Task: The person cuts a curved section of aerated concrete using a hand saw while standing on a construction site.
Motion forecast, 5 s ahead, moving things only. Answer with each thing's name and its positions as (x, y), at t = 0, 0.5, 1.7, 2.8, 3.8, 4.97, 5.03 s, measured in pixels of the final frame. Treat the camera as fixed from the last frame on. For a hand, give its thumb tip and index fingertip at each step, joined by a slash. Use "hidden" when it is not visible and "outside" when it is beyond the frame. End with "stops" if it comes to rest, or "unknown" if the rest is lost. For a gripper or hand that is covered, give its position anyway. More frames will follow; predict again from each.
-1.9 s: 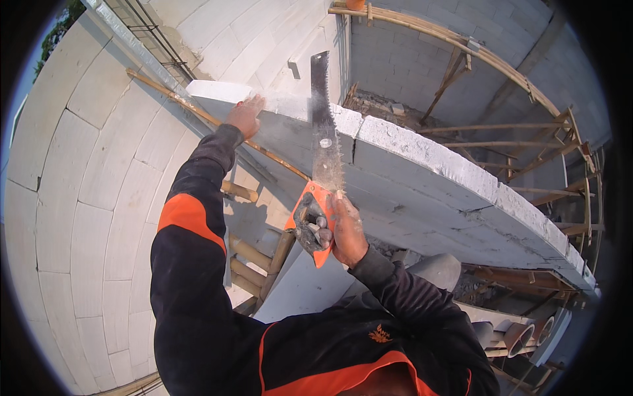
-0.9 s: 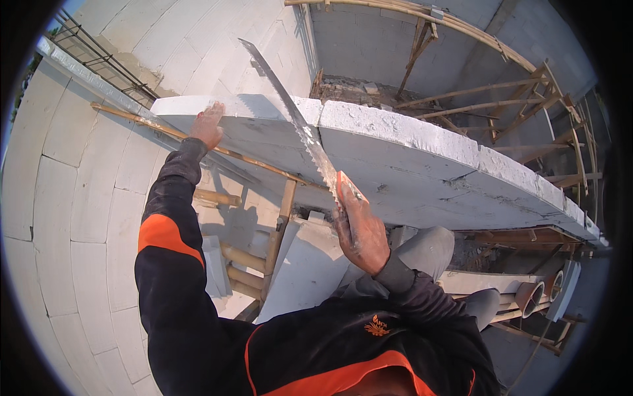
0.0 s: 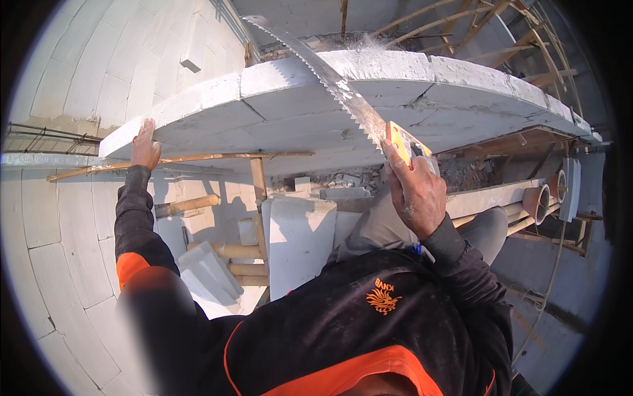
hand saw with orange handle: (358, 109) (435, 109) (406, 108) (435, 116) (352, 134) (383, 123) (389, 116)
right hand: (394, 176)/(384, 143) (443, 162)/(440, 148) (421, 169)/(407, 177) (428, 176)/(413, 185) (396, 182)/(383, 190) (401, 176)/(386, 186) (413, 172)/(397, 181)

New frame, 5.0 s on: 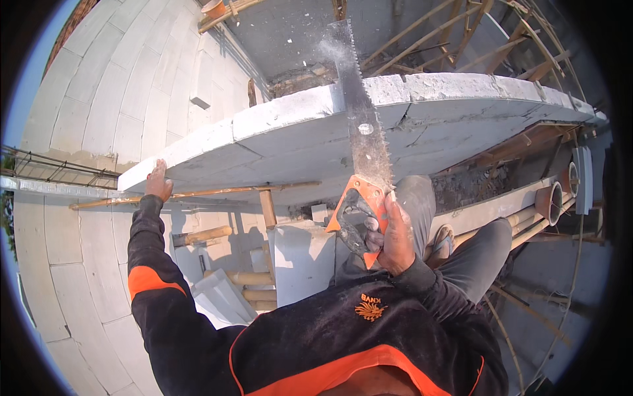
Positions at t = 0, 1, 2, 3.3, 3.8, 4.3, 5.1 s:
hand saw with orange handle: (368, 144) (477, 127) (404, 150) (395, 131) (385, 142) (393, 142) (391, 183)
left hand: (167, 182)/(161, 159) (244, 144)/(238, 135) (233, 139)/(228, 133) (222, 145)/(212, 131) (221, 146)/(212, 133) (394, 205)/(398, 202) (211, 133)/(197, 121)
right hand: (396, 196)/(381, 205) (489, 187)/(469, 187) (428, 201)/(413, 211) (388, 193)/(370, 197) (410, 191)/(394, 193) (413, 225)/(432, 200) (449, 241)/(432, 239)

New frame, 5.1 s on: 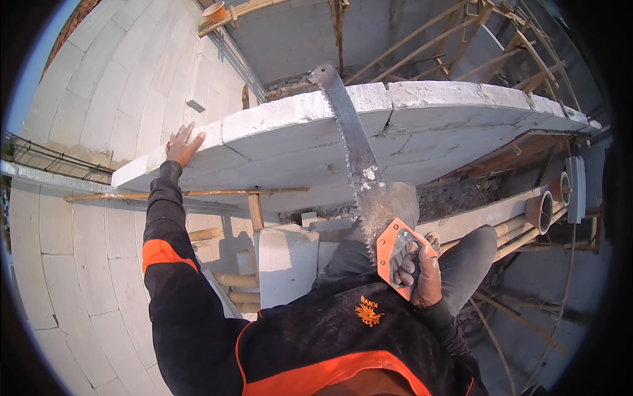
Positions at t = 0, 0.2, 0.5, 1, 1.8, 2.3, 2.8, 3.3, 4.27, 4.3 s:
hand saw with orange handle: (370, 186) (346, 164) (356, 170) (370, 188) (272, 160) (292, 164) (295, 165) (284, 164) (307, 164) (327, 162)
right hand: (427, 244)/(410, 242) (398, 218)/(385, 221) (424, 228)/(401, 233) (424, 244)/(405, 247) (325, 223)/(303, 192) (345, 232)/(322, 197) (348, 234)/(330, 195) (345, 233)/(326, 198) (356, 235)/(342, 198) (370, 235)/(361, 197)

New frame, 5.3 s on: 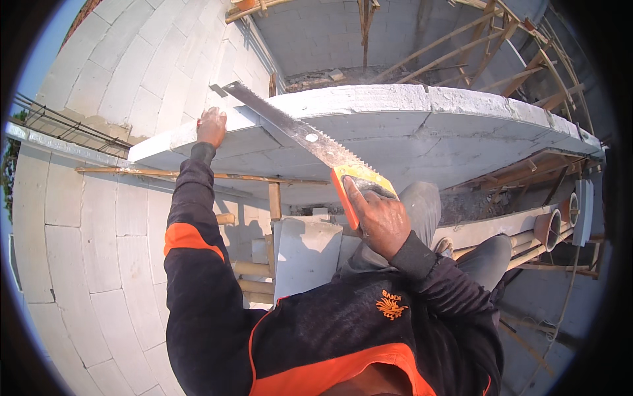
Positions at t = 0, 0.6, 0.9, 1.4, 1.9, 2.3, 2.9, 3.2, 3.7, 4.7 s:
hand saw with orange handle: (322, 147) (340, 140) (434, 162) (536, 152) (506, 139) (521, 165) (535, 219) (542, 186) (529, 172) (515, 146)
left hand: (230, 118)/(228, 112) (226, 117)/(223, 112) (221, 119)/(217, 109) (329, 252)/(311, 228) (322, 256)/(302, 232) (379, 129)/(345, 113) (404, 151)/(381, 155) (434, 73)/(420, 70) (500, 88)/(491, 82) (407, 274)/(388, 260)
right hand: (367, 220)/(359, 177) (379, 212)/(370, 175) (455, 245)/(465, 211) (553, 221)/(553, 210) (555, 174)/(539, 170) (563, 160)/(551, 169) (572, 208)/(567, 221) (574, 213)/(571, 225) (551, 234)/(545, 243) (538, 198)/(532, 204)

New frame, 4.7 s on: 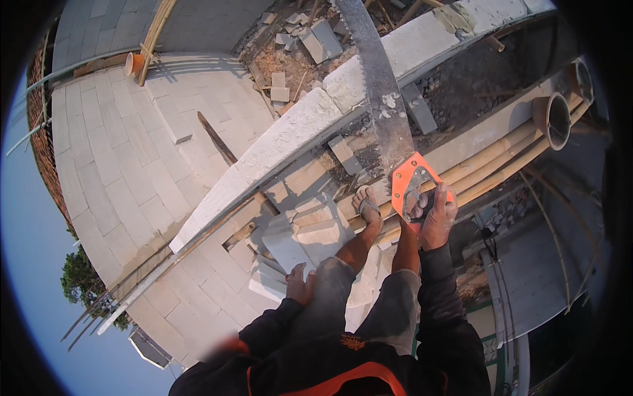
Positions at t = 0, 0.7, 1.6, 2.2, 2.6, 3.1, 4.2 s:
hand saw with orange handle: (390, 111) (395, 104) (443, 82) (330, 94) (333, 84) (320, 99) (350, 94)
left hand: (313, 273)/(304, 263) (349, 280)/(334, 256) (309, 267)/(291, 257) (307, 272)/(291, 266) (306, 273)/(290, 267) (302, 272)/(287, 266) (299, 277)/(283, 272)
right hand: (442, 183)/(433, 191) (444, 186)/(433, 195) (465, 176)/(448, 180) (412, 141)/(406, 154) (413, 135)/(407, 148) (401, 148)/(394, 160) (405, 161)/(398, 171)

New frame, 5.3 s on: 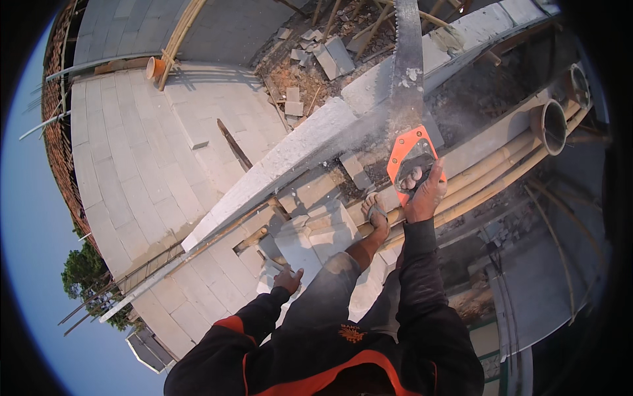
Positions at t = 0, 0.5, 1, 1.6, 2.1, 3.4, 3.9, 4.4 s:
hand saw with orange handle: (408, 89) (404, 92) (327, 124) (288, 153) (281, 158) (255, 179) (238, 197) (247, 181)
left hand: (303, 271)/(289, 268) (302, 272)/(288, 270) (305, 271)/(291, 268) (306, 276)/(292, 273) (306, 279)/(294, 279) (369, 292)/(368, 297) (379, 292)/(378, 297) (382, 301)/(382, 303)
right hand: (427, 160)/(415, 170) (421, 162)/(412, 172) (384, 169)/(380, 176) (356, 180)/(357, 189) (336, 188)/(336, 197) (280, 201)/(281, 191) (266, 207)/(264, 198) (271, 204)/(272, 194)

